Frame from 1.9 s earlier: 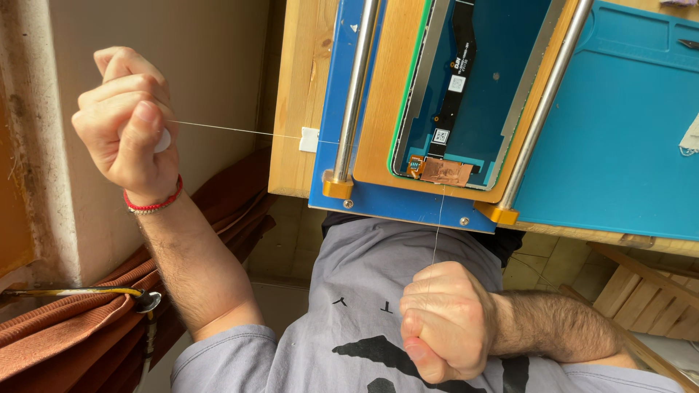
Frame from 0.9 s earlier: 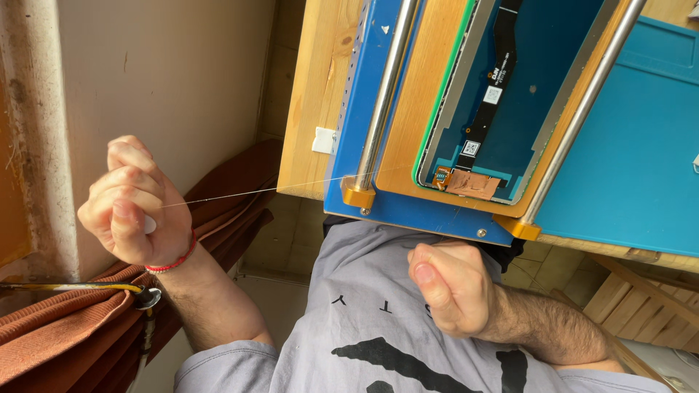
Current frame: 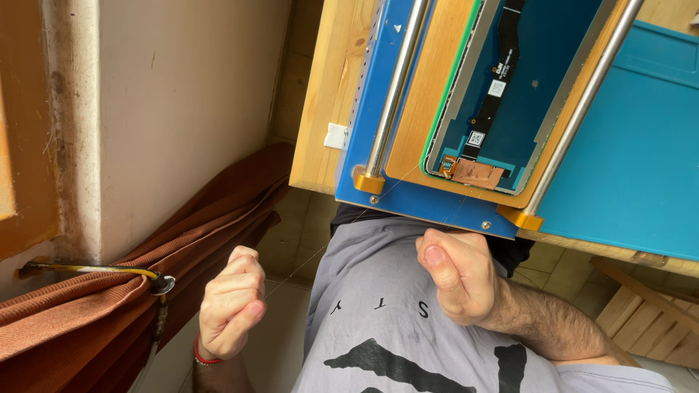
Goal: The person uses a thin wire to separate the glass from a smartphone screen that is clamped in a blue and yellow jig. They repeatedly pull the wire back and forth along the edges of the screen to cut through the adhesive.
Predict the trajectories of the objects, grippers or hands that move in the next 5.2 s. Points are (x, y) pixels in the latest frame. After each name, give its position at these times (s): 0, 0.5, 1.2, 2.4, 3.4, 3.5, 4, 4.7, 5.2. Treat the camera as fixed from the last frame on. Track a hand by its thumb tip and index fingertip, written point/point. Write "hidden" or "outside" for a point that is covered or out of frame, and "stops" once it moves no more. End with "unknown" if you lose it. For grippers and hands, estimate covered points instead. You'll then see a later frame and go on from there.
thin cutting wire: (339, 233) (329, 243) (332, 233) (409, 207) (410, 201) (411, 199) (417, 196) stops
left hand: (258, 303)/(248, 322) (245, 310)/(235, 330) (241, 306)/(237, 324) (390, 353)/(354, 360) (349, 334)/(332, 346) (344, 342)/(328, 351) (337, 344)/(329, 346) (348, 324)/(336, 325) (362, 320)/(348, 315)
right hand: (431, 248)/(439, 277) (447, 237)/(450, 274) (443, 242)/(450, 277) (428, 246)/(436, 275) (431, 245)/(436, 276) (431, 248)/(437, 279) (430, 248)/(439, 279) (424, 274)/(433, 302) (419, 294)/(435, 311)

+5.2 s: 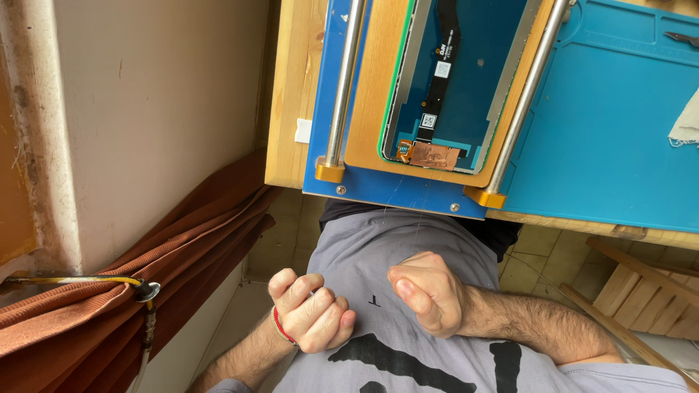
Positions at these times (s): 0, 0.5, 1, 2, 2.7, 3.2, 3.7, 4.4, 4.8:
thin cutting wire: (396, 185) (399, 187) (402, 188) (397, 191) hidden hidden (348, 279) (395, 206) (483, 19)
left hand: (346, 313)/(335, 309) (361, 308)/(345, 307) (340, 315)/(331, 320) (293, 314)/(294, 322) (295, 307)/(294, 314) (296, 305)/(294, 311) (225, 292)/(248, 292) (190, 183)/(213, 147) outside/(197, 3)
right hand: (401, 283)/(420, 299) (405, 295)/(422, 308) (408, 268)/(422, 288) (403, 228)/(422, 258) (413, 223)/(425, 256) (375, 265)/(396, 287) (517, 261)/(503, 284) (670, 222)/(650, 256) outside

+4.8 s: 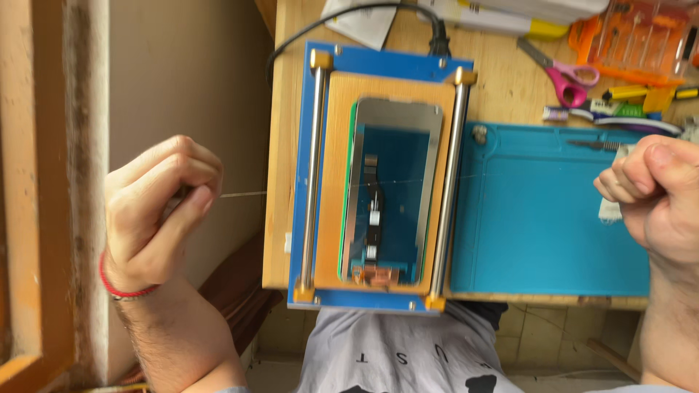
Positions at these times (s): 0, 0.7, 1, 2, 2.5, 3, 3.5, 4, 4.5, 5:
thin cutting wire: (399, 182) (256, 128) (263, 160) (280, 166) (286, 172) (265, 212) (313, 151) (313, 145) (305, 150) (305, 143)
white-tipped wire handle: hidden (166, 105) (176, 114) (185, 127) (187, 130) (196, 125) (195, 130) (207, 112) stops
left hand: (209, 183)/(205, 203) (222, 83)/(181, 119) (226, 93)/(192, 125) (230, 109)/(201, 140) (228, 111)/(203, 143) (237, 106)/(211, 138) (229, 109)/(209, 143) (240, 88)/(216, 130) (235, 90)/(214, 134) (234, 86)/(219, 125)
right hand: (645, 151)/(646, 194) (566, 173)/(550, 173) (562, 211)/(544, 211) (558, 213)/(540, 215) (569, 228)/(547, 230) (559, 271)/(541, 276) (536, 209)/(517, 202) (524, 223)/(504, 219) (515, 257)/(492, 244) (473, 247)/(461, 234)

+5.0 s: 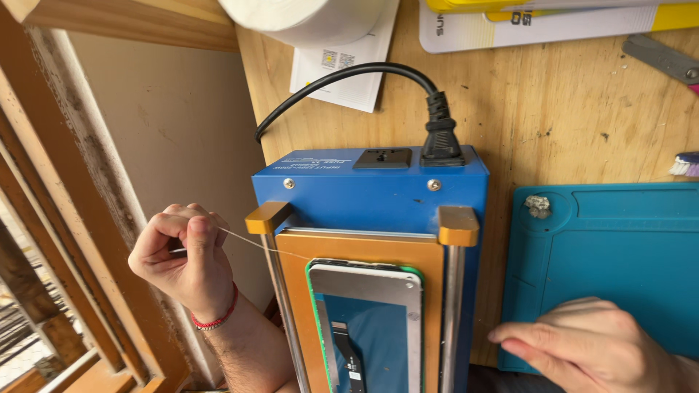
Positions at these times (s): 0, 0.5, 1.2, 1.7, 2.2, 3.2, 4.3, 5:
thin cutting wire: (284, 252) hidden hidden (382, 244) (368, 250) (307, 244) (113, 355) hidden
white-tipped wire handle: (178, 250) (188, 250) (184, 268) (196, 305) (216, 301) (224, 303) outside hidden
short dark metal rod: hidden (589, 303) hidden hidden hidden hidden (657, 247) (657, 247)
left hand: (197, 213)/(197, 250) (215, 212)/(201, 250) (204, 244)/(190, 274) (218, 276)/(205, 312) (232, 271)/(229, 304) (236, 278)/(240, 304) (102, 370)/outside unknown
right hand: (511, 350)/(499, 325) (568, 312)/(558, 305) (674, 306)/(642, 266) (665, 307)/(637, 267) (670, 291)/(626, 293) (557, 309)/(539, 311) unknown

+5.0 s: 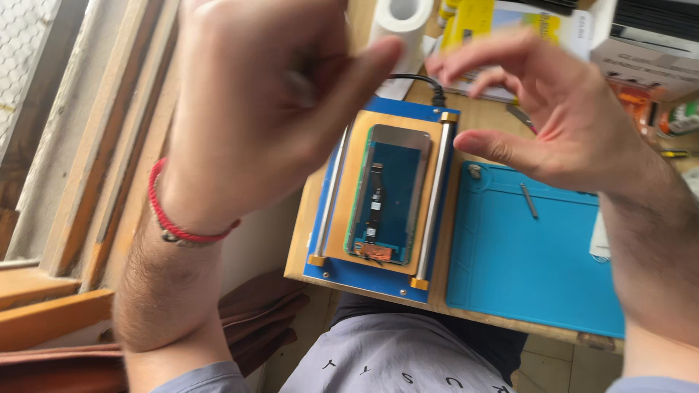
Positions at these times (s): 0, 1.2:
white-tipped wire handle: (300, 83) (509, 74)
left hand: (390, 41)/(309, 97) (575, 61)/(513, 86)
right hand: (459, 148)/(451, 79) (560, 216)/(551, 220)

